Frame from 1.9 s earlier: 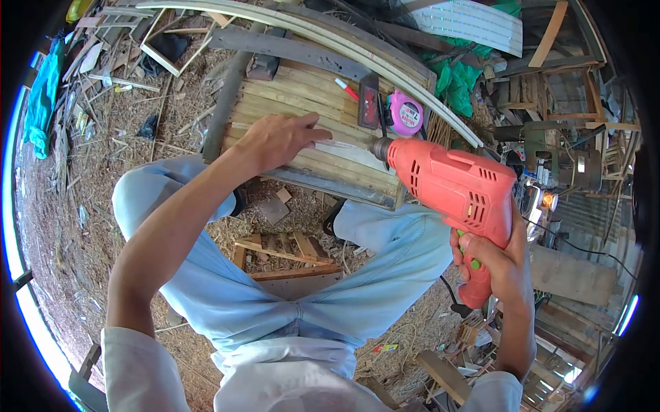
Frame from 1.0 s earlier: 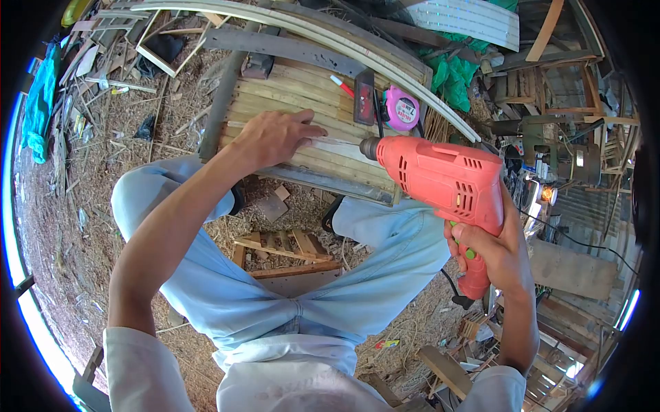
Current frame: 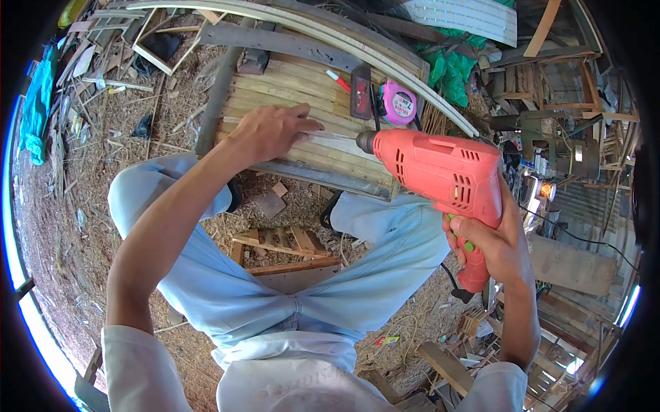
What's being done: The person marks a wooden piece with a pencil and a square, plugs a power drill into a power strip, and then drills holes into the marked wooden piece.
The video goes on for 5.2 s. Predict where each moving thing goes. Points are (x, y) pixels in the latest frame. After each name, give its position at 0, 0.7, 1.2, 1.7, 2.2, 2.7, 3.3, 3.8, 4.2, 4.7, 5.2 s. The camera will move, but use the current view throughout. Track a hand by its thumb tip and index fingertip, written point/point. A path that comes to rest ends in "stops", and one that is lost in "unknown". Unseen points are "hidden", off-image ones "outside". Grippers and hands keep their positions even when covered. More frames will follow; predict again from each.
red power drill: (445, 172) (447, 174) (448, 170) (443, 170) (443, 168) (446, 151) (448, 132) (453, 139) stops
right hand: (458, 221)/(460, 164) (458, 222)/(461, 166) (459, 218)/(464, 161) (457, 217)/(461, 159) (457, 216)/(462, 158) (466, 197)/(460, 135) (460, 181)/(444, 126) (467, 187)/(454, 128) (472, 187)/(457, 120) (473, 183)/(459, 118) (471, 186)/(456, 126)

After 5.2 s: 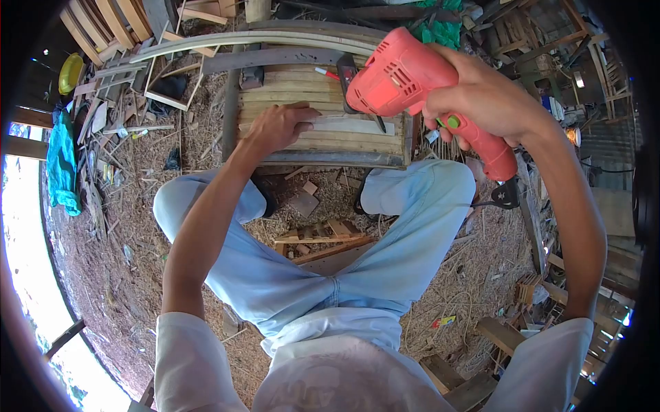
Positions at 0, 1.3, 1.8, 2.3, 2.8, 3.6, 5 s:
red power drill: (408, 77) (400, 71) (400, 69) (398, 67) (402, 68) (400, 69) (392, 69)
right hand: (432, 110)/(413, 72) (425, 100)/(401, 69) (422, 97)/(399, 68) (426, 97)/(402, 69) (428, 98)/(405, 71) (422, 96)/(402, 71) (407, 97)/(407, 63)

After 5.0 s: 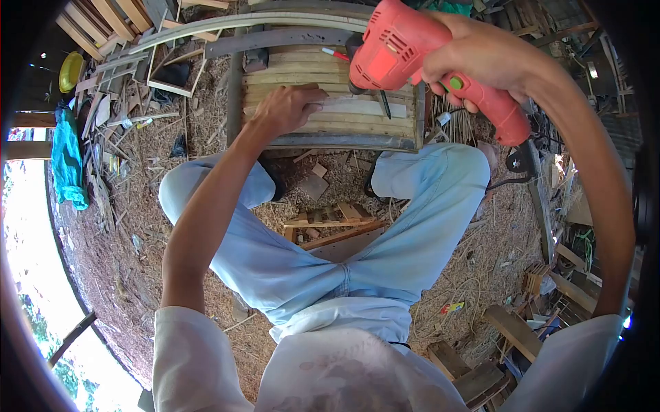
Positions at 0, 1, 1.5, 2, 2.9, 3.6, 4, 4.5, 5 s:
red power drill: (405, 47) (401, 48) (414, 46) (434, 41) (433, 54) (427, 55) stops
thin wooden strip: (330, 99) (330, 99) (330, 100) (333, 101) (346, 101) stops
left hand: (317, 106)/(324, 93) (316, 106)/(322, 93) (318, 105)/(321, 93) (326, 107)/(323, 97) (338, 105)/(338, 97) stops
right hand: (423, 77)/(420, 42) (427, 73)/(405, 52) (440, 78)/(412, 42) (466, 75)/(441, 41) (463, 88)/(435, 43) (457, 90)/(430, 45) (459, 91)/(429, 40) (455, 92)/(427, 40) (458, 93)/(430, 49)

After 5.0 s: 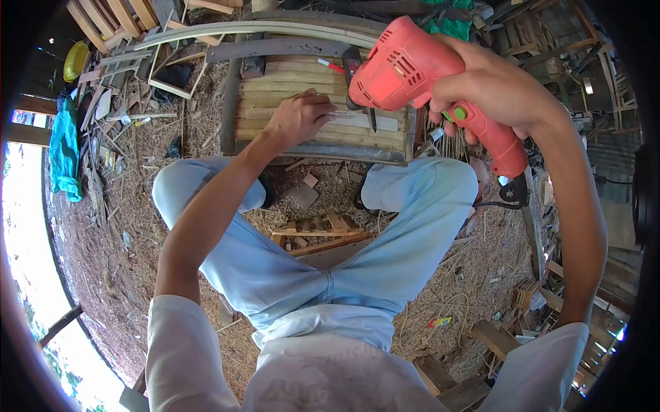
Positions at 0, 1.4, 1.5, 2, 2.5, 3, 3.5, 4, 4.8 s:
red power drill: (414, 67) (392, 56) (394, 54) (400, 63) (399, 64) (398, 66) (395, 66) (392, 68) (390, 67)
right hand: (441, 104)/(418, 62) (414, 84)/(397, 61) (414, 76)/(396, 53) (425, 96)/(407, 68) (413, 94)/(397, 64) (421, 98)/(400, 64) (416, 97)/(399, 52) (413, 98)/(394, 55) (410, 92)/(388, 53)

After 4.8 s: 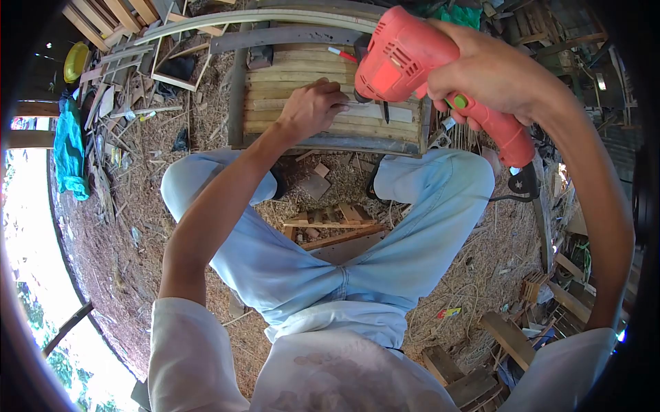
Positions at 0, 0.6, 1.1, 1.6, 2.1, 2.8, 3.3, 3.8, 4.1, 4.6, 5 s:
red power drill: (411, 59) (428, 52) (491, 42) (470, 68) (470, 76) (479, 89) (457, 82) (449, 80) stops
left hand: (342, 105)/(342, 101) (344, 107)/(345, 103) (357, 110)/(350, 96) (355, 106)/(357, 89) (356, 106)/(356, 94) (346, 108)/(345, 98) stops
right hand: (434, 88)/(408, 42) (462, 86)/(429, 44) (506, 81)/(495, 23) (481, 111)/(476, 57) (481, 119)/(475, 64) (501, 136)/(485, 75) (484, 127)/(468, 59) (479, 124)/(457, 64) stops

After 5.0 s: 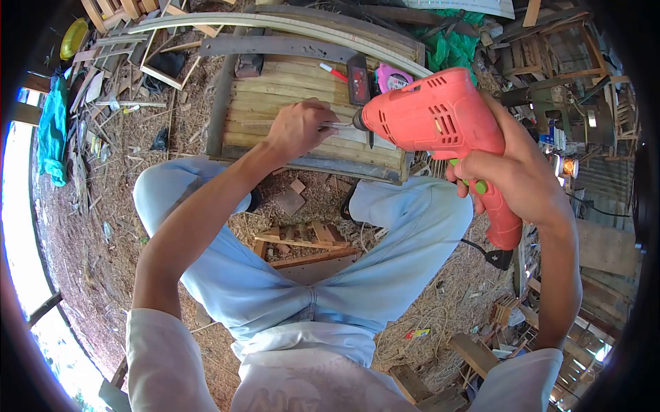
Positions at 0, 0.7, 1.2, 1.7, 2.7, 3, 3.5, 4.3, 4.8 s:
red power drill: (442, 116) (426, 104) (442, 111) (426, 110) (423, 99) (418, 94) (420, 97) (413, 94) (414, 98)
right hand: (466, 163)/(452, 99) (457, 151)/(436, 86) (458, 151)/(444, 107) (445, 159)/(432, 94) (444, 140)/(427, 92) (442, 140)/(419, 89) (444, 141)/(424, 90) (435, 136)/(414, 92) (435, 135)/(418, 93)

